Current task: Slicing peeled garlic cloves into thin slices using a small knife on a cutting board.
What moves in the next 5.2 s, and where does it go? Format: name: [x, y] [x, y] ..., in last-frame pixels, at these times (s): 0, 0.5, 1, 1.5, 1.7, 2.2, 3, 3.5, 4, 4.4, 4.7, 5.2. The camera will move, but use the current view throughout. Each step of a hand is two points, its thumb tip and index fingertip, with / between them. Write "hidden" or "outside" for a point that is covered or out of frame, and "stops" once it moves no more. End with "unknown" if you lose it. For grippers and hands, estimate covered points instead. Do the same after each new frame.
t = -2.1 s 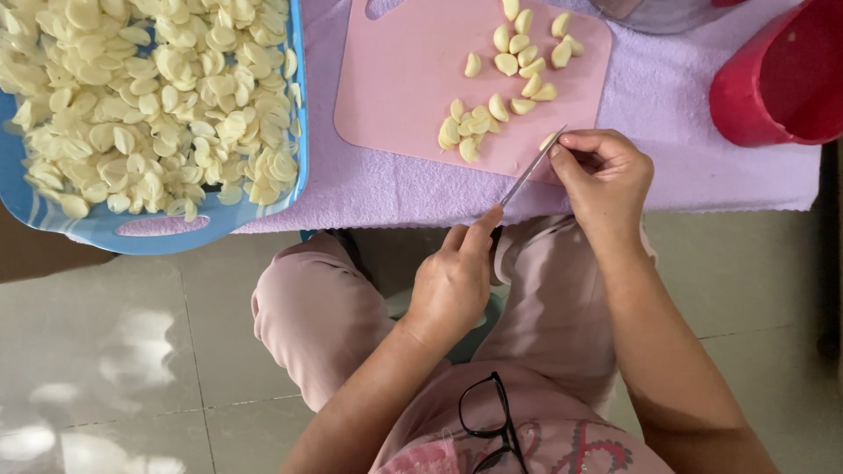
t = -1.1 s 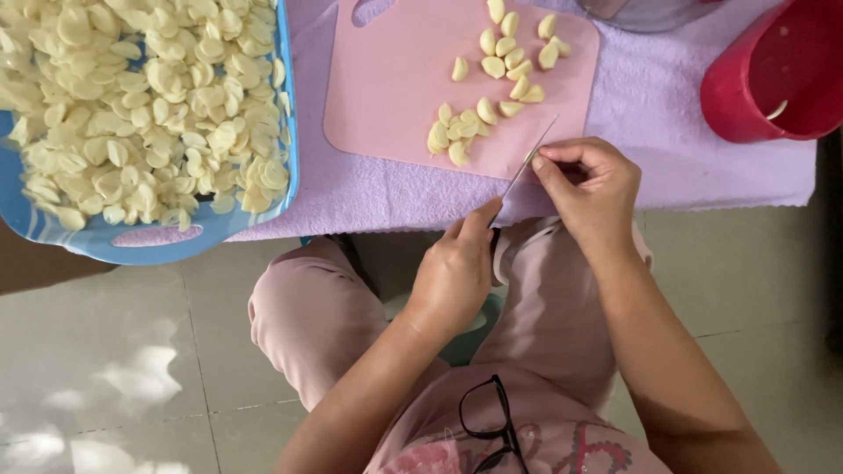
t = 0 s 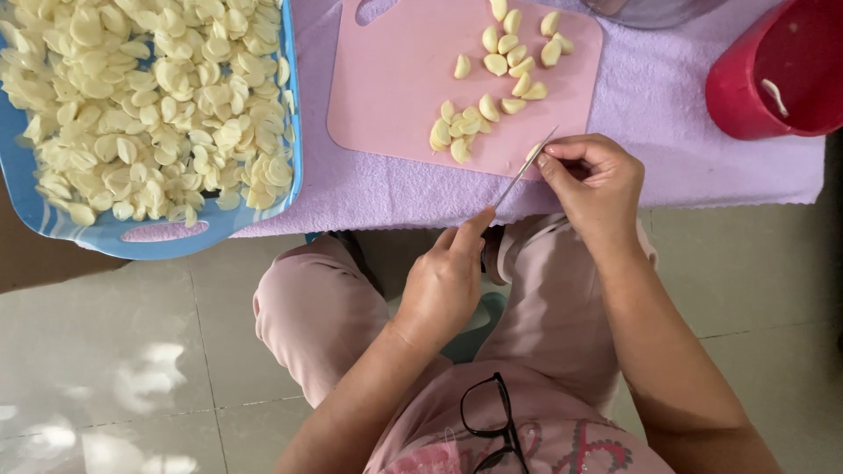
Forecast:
small knife with teal handle: [512, 183] [518, 170] [511, 176] [511, 189] [513, 184] [522, 167] [511, 186] [513, 183] [522, 167] [504, 183] [511, 186] [514, 179]
left hand: [477, 244]/[489, 213] [486, 229]/[498, 199] [481, 230]/[492, 199] [477, 249]/[490, 218] [479, 243]/[492, 212] [492, 221]/[504, 190] [480, 246]/[492, 213] [483, 239]/[495, 207] [496, 218]/[506, 188] [476, 235]/[488, 205] [482, 242]/[493, 210] [484, 236]/[495, 204]

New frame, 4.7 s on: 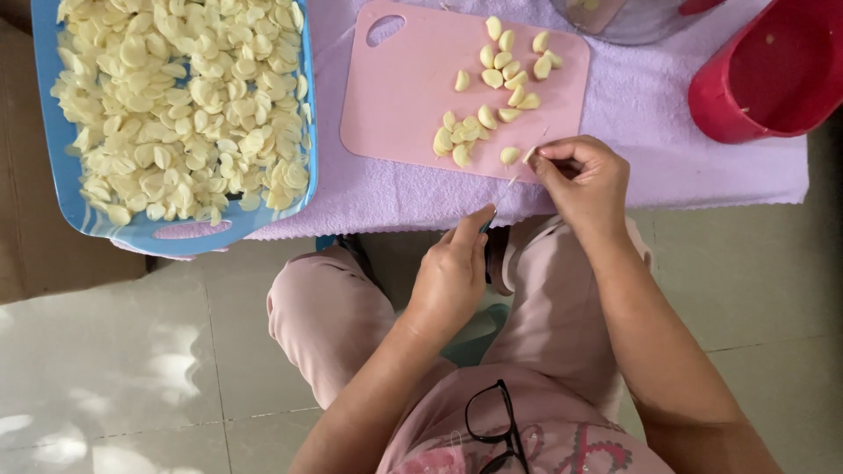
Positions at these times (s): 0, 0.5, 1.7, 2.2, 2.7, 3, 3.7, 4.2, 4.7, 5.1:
small knife with teal handle: [508, 186] [511, 179] [506, 184] [509, 186] [512, 181] [516, 175] [511, 182] [511, 180] [517, 172] [515, 166]
left hand: [482, 238]/[492, 208] [485, 233]/[494, 204] [481, 237]/[488, 206] [484, 240]/[492, 209] [486, 235]/[495, 205] [492, 225]/[500, 197] [483, 237]/[495, 206] [483, 235]/[493, 206] [491, 226]/[500, 198] [495, 220]/[502, 193]

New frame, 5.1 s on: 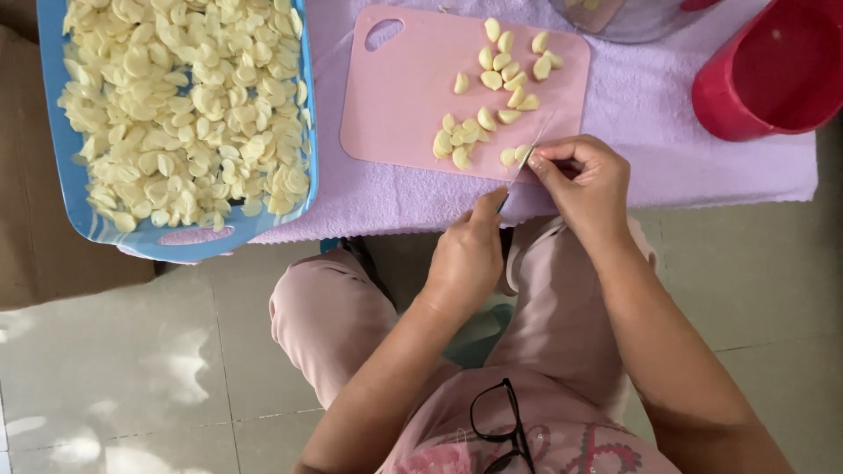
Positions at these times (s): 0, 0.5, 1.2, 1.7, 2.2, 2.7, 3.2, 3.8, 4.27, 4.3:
small knife with teal handle: [515, 169] [513, 185] [512, 183] [516, 177] [519, 172] [508, 191] [508, 191] [518, 173] [507, 189] [506, 189]
left hand: [495, 223]/[503, 195] [488, 237]/[499, 208] [487, 239]/[496, 210] [494, 230]/[503, 202] [496, 223]/[504, 195] [481, 241]/[492, 212] [483, 244]/[492, 214] [497, 226]/[504, 199] [479, 234]/[490, 209] [479, 235]/[490, 209]

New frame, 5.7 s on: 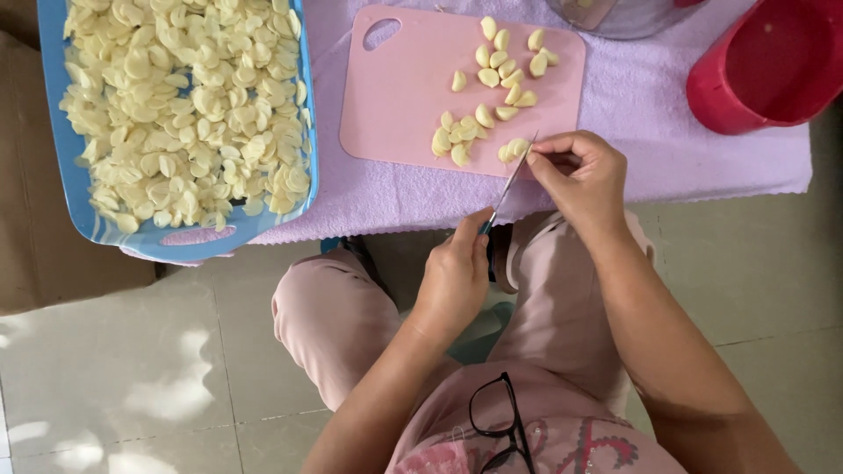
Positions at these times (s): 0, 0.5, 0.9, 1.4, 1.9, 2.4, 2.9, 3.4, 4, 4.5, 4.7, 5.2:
small knife with teal handle: [503, 194] [507, 184] [498, 185] [497, 195] [504, 183] [505, 183] [506, 185] [509, 181] [510, 175] [508, 175] [499, 178] [504, 188]
peeled garlic clove: [483, 116] [483, 116] [483, 116] [482, 117] [529, 154] stops
left hand: [481, 241]/[490, 214] [483, 231]/[494, 206] [474, 232]/[484, 205] [473, 237]/[483, 212] [480, 234]/[489, 207] [481, 237]/[489, 208] [481, 242]/[489, 211] [485, 236]/[493, 206] [489, 230]/[496, 200] [489, 222]/[496, 194] [483, 224]/[490, 197] [481, 244]/[489, 213]
right hand: [531, 157]/[537, 147] [528, 161]/[537, 149] outside [487, 127]/[479, 112] [526, 164]/[536, 140] [528, 158]/[538, 147] [526, 158]/[540, 146] [528, 159]/[541, 149] [527, 157]/[538, 147] [524, 159]/[529, 149] stops

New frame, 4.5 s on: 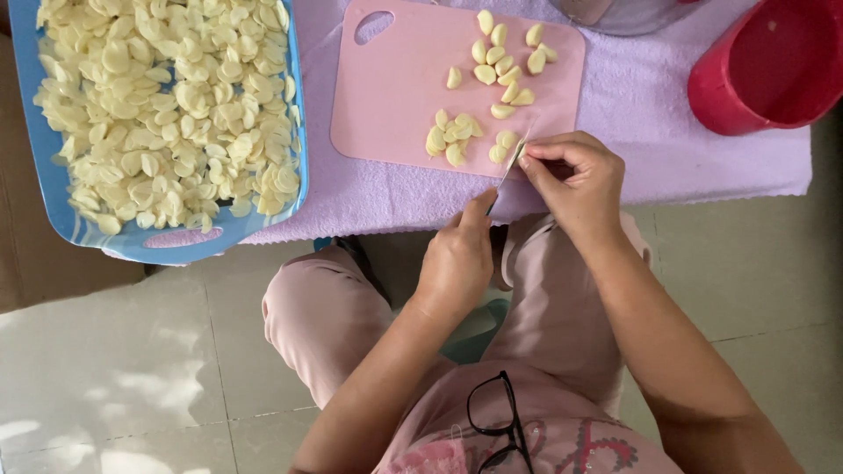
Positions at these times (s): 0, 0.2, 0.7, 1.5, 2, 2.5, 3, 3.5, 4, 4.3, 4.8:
left hand: [484, 223]/[492, 195] [478, 226]/[485, 198] [476, 247]/[484, 215] [484, 228]/[491, 200] [485, 229]/[492, 200] [480, 230]/[487, 202] [475, 237]/[484, 208] [475, 240]/[484, 210] [485, 225]/[491, 198] [489, 223]/[495, 195] [476, 225]/[485, 202]

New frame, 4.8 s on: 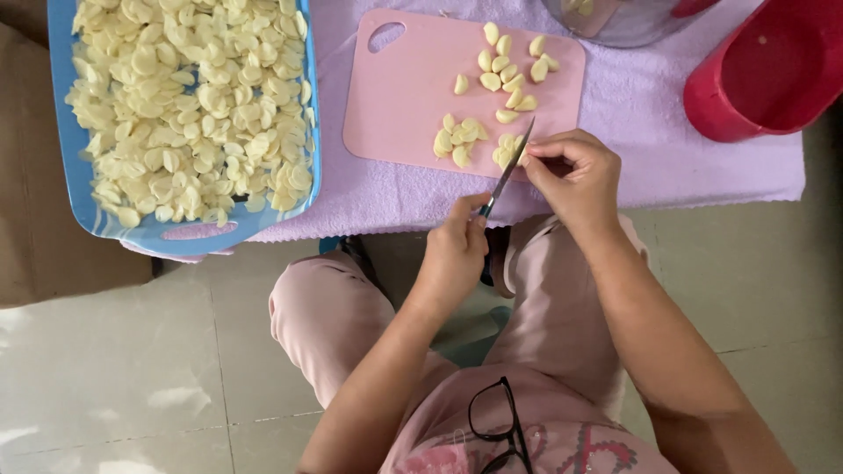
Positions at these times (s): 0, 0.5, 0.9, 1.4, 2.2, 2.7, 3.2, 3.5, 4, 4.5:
left hand: [479, 223]/[488, 201] [478, 236]/[486, 207] [472, 245]/[480, 214] [472, 248]/[480, 217] [490, 224]/[497, 199] [491, 227]/[496, 199] [478, 233]/[486, 210] [477, 242]/[485, 213] [480, 246]/[487, 217] [492, 232]/[498, 205]

